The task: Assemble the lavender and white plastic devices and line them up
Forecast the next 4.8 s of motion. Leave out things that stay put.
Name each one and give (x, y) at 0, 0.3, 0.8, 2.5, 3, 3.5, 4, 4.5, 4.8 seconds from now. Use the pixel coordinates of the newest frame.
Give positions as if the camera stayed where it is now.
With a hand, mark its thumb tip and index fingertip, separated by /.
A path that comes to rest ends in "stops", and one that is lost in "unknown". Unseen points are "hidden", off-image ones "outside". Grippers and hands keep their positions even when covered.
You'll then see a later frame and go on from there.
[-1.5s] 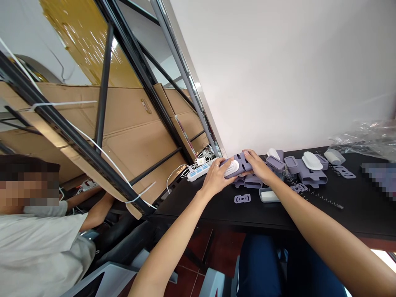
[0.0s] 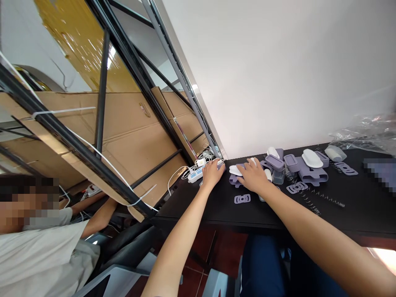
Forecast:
lavender plastic housing: (235, 179) (235, 179) (234, 175) hidden (204, 162) (206, 162) (205, 162) (203, 164) (219, 165)
white oval brush: (236, 170) (238, 170) (253, 143) (232, 185) stops
clear plastic cap: (262, 198) (262, 198) (262, 198) (278, 176) (276, 174) (278, 177) (268, 189) (272, 189) (272, 189)
white lint roller: (269, 195) (269, 195) (269, 195) (284, 175) (283, 176) (285, 178) (278, 161) (271, 145) (267, 148)
left hand: (224, 164)/(220, 159) (226, 153)/(229, 153) (242, 170)/(234, 160) unknown
right hand: (239, 176)/(238, 167) (242, 173)/(239, 166) (253, 149)/(258, 145) (282, 160)/(275, 168) (280, 158)/(273, 164) (278, 160)/(276, 169) (259, 172)/(275, 173) (264, 143)/(268, 145) (267, 143)/(268, 147)

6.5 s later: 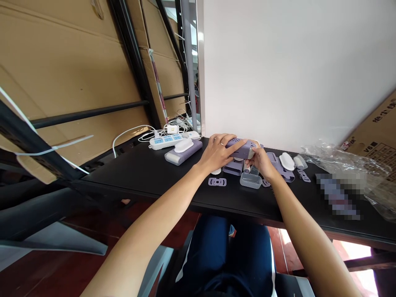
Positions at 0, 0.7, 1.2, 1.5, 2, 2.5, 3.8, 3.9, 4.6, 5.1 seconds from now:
lavender plastic housing: (239, 148) (237, 145) (223, 134) (223, 133) (230, 138) (237, 146) (236, 147) (237, 147) (212, 145) (216, 148)
clear plastic cap: (251, 181) (251, 181) (249, 182) (243, 177) (254, 162) (254, 146) (248, 143) (249, 142) hidden hidden
white lint roller: (252, 150) (249, 145) (232, 128) (232, 128) (240, 134) (249, 145) (248, 143) (249, 142) hidden hidden
left hand: (231, 154)/(244, 141) (231, 152)/(239, 135) (224, 144)/(220, 122) (223, 143)/(219, 121) (231, 148)/(229, 125) (235, 155)/(240, 133) (236, 158)/(240, 132) (238, 157)/(240, 132) (216, 148)/(208, 140) (221, 154)/(212, 142)
right hand: (252, 147)/(244, 143) (250, 146)/(245, 138) (240, 176)/(249, 176) (235, 179)/(239, 176) (253, 153)/(249, 148) (254, 147)/(261, 141) (246, 147)/(251, 137) (247, 145)/(251, 136) (214, 179)/(219, 179) (213, 170)/(211, 164)

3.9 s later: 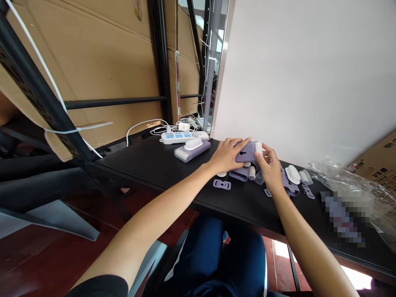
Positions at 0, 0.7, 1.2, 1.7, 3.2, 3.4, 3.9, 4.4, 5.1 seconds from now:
lavender plastic housing: (246, 153) (218, 148) (222, 151) (214, 134) (232, 142) (231, 139) (230, 140) (230, 144) (226, 144)
white oval brush: (222, 173) (222, 173) (219, 167) (216, 162) (241, 140) (239, 141) (236, 142) (236, 144) (229, 138)
clear plastic cap: (258, 149) hidden hidden (212, 122) (226, 127) (224, 125) (228, 126) (233, 129) hidden
left hand: (245, 163)/(250, 138) (224, 151)/(216, 142) (228, 157)/(220, 145) (208, 126)/(216, 129) (226, 131)/(238, 140) (224, 130)/(234, 134) (225, 130)/(236, 136) (229, 133)/(240, 139) (222, 129)/(230, 135)
right hand: (256, 152)/(260, 144) (219, 181)/(224, 181) (219, 172)/(217, 166) (216, 174)/(209, 165) (238, 148)/(241, 139) (237, 150)/(239, 140) (235, 153)/(234, 141) (234, 152)/(240, 137) (238, 150)/(242, 141)

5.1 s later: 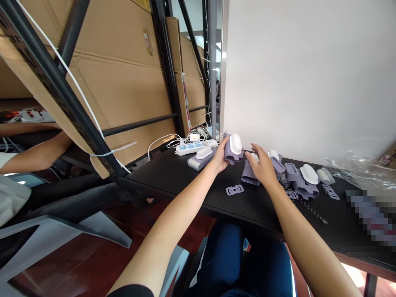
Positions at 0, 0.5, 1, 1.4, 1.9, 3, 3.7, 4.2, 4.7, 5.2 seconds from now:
lavender plastic housing: (232, 150) (232, 164) (240, 163) stops
white oval brush: (236, 144) (232, 157) stops
slotted lavender plate: (235, 190) (235, 190) (235, 190) (235, 190) (236, 190) (256, 184) (257, 146) (256, 150) stops
metal coil spring: (297, 212) (297, 212) (297, 212) (298, 206) (303, 204) (267, 201) (262, 154) (262, 157) stops
left hand: (230, 136)/(238, 140) (230, 148)/(229, 150) unknown
right hand: (247, 153)/(251, 144) (281, 149)/(278, 146) (291, 167)/(291, 172) (291, 203)/(298, 209) (296, 203)/(295, 204) (269, 210)/(265, 201) (256, 153)/(257, 150) (257, 159)/(256, 158) stops

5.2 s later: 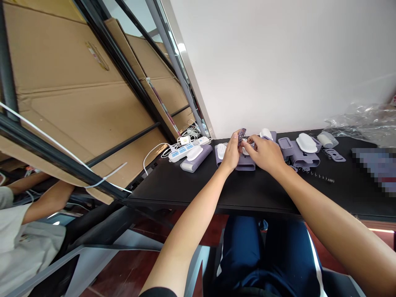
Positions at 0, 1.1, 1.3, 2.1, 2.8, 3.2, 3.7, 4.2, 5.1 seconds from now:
left hand: (235, 131)/(245, 130) (235, 132)/(246, 131) (237, 133)/(246, 131) (236, 132)/(247, 134) (243, 137)/(246, 132) (242, 135)/(243, 130) (243, 136)/(245, 133) (238, 136)/(241, 135) (241, 139)/(243, 130)

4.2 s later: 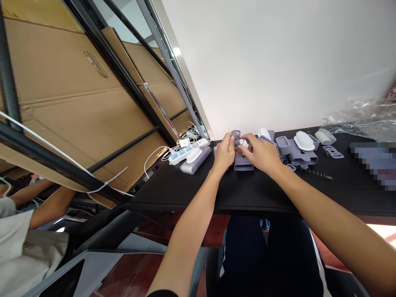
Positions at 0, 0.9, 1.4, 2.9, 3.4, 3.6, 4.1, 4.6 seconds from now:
slotted lavender plate: (236, 137) (240, 134) (241, 134) (238, 133) (242, 138) (246, 142) (263, 132) (298, 110)
metal coil spring: (243, 143) (248, 138) (249, 137) (246, 139) (246, 145) (247, 148) (255, 140) (285, 124)
left hand: (235, 136)/(238, 136) (238, 139)/(240, 130) (240, 141)/(241, 130) (236, 138)/(237, 133) (241, 136)/(241, 132) (244, 139)/(245, 134) (246, 143)/(244, 130) (258, 150)/(265, 137)
right hand: (241, 147)/(242, 140) (246, 142)/(246, 138) (248, 141)/(248, 135) (248, 137)/(245, 138) (248, 134)/(247, 137) (246, 134)/(246, 141) (261, 126)/(260, 130) (300, 105)/(306, 112)

